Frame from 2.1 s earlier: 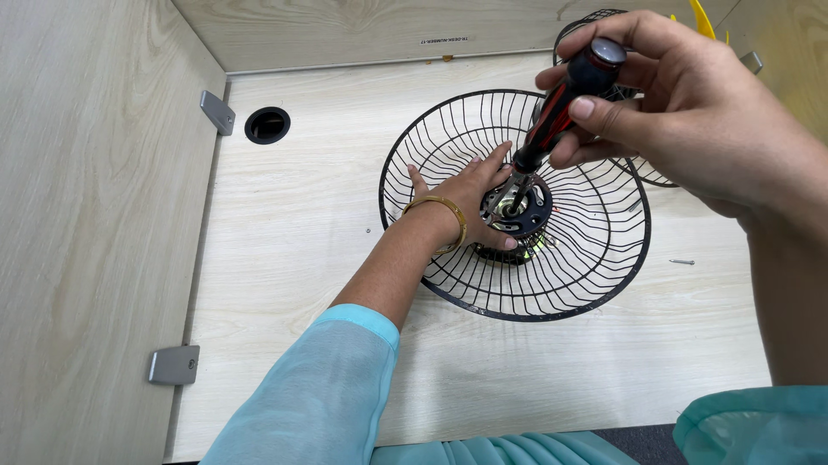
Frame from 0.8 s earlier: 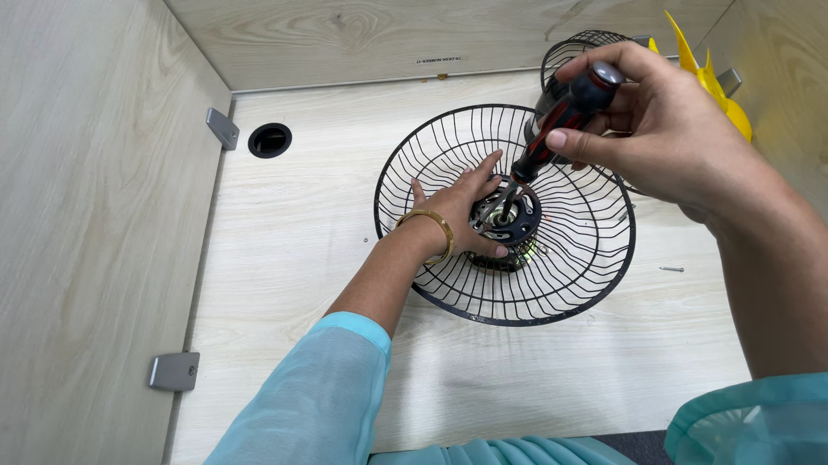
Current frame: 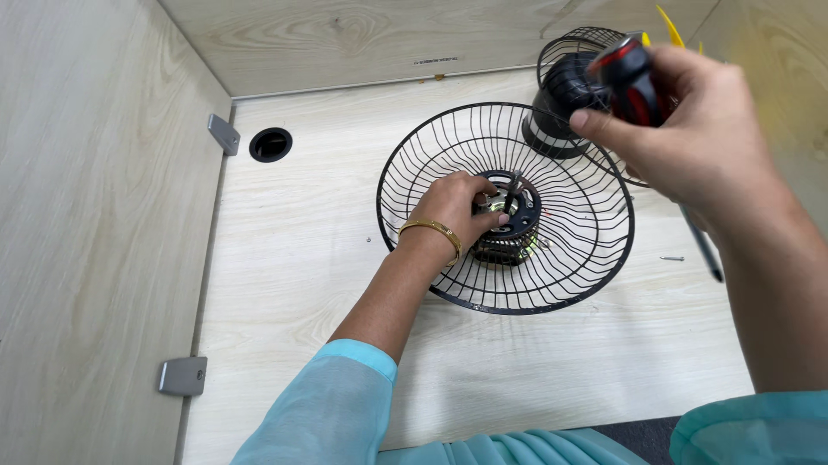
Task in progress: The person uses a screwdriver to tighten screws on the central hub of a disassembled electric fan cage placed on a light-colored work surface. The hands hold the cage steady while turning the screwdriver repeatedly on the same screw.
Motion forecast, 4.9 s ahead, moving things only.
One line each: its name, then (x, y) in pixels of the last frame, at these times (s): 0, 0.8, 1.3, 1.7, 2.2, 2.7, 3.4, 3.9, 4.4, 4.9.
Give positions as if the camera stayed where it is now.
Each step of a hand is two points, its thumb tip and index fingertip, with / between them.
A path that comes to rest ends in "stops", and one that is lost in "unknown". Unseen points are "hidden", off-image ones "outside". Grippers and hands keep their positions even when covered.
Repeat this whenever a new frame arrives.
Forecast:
black and red screwdriver: (653, 142) (590, 185) (578, 178) (578, 180) (573, 183) (578, 181) (600, 116) (583, 126) (584, 120) (584, 128)
left hand: (505, 222)/(492, 202) (528, 240)/(502, 206) (532, 246)/(506, 210) (533, 247)/(506, 204) (535, 247)/(505, 216) (530, 243)/(509, 203) (524, 251)/(502, 180) (531, 254)/(514, 200) stops
right hand: (576, 120)/(601, 82) (542, 210)/(542, 191) (540, 206)/(548, 196) (542, 206)/(547, 195) (538, 210)/(544, 197) (533, 207)/(535, 185) (639, 35)/(641, 31) (600, 65)/(617, 51) (605, 64)/(622, 39) (598, 70)/(620, 49)

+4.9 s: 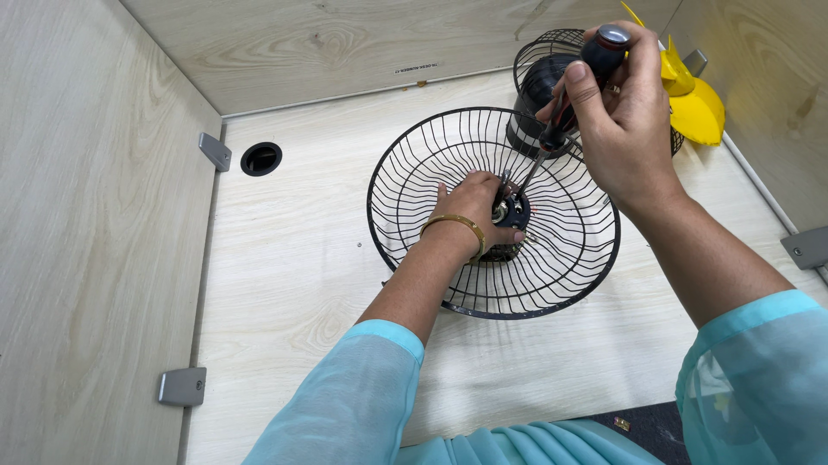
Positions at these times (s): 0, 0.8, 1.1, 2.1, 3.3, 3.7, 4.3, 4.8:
black and red screwdriver: (564, 123) (552, 113) (566, 106) (584, 175) (578, 180) (581, 177) (577, 185) (575, 165)
right hand: (573, 67)/(593, 47) (570, 84)/(574, 18) (593, 53)/(616, 1) (526, 209)/(528, 193) (526, 213)/(521, 194) (527, 205)/(524, 189) (526, 211)/(525, 193) (519, 186)/(516, 167)

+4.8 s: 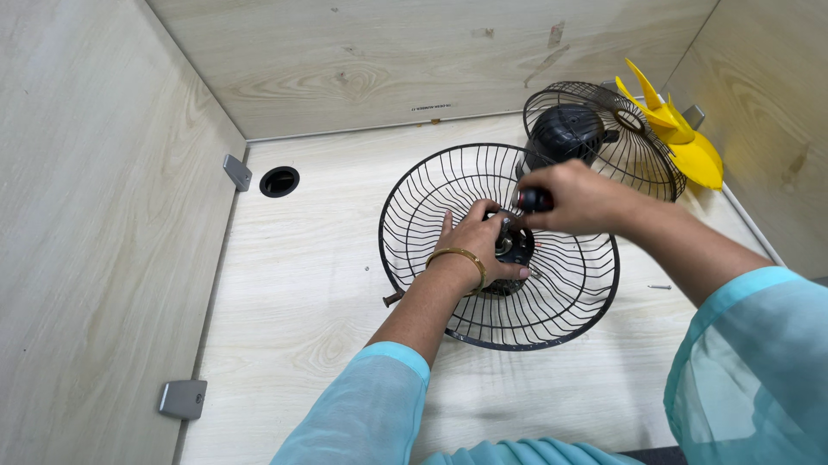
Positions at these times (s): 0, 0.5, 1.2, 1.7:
black and red screwdriver: (580, 207) (593, 149) (575, 168) (553, 166)
left hand: (535, 283)/(516, 229) (535, 286)/(527, 245) (536, 289)/(525, 246) (537, 290)/(522, 232)
right hand: (525, 223)/(523, 205) (630, 66)/(638, 65) (590, 103)/(602, 102) (552, 125)/(569, 79)

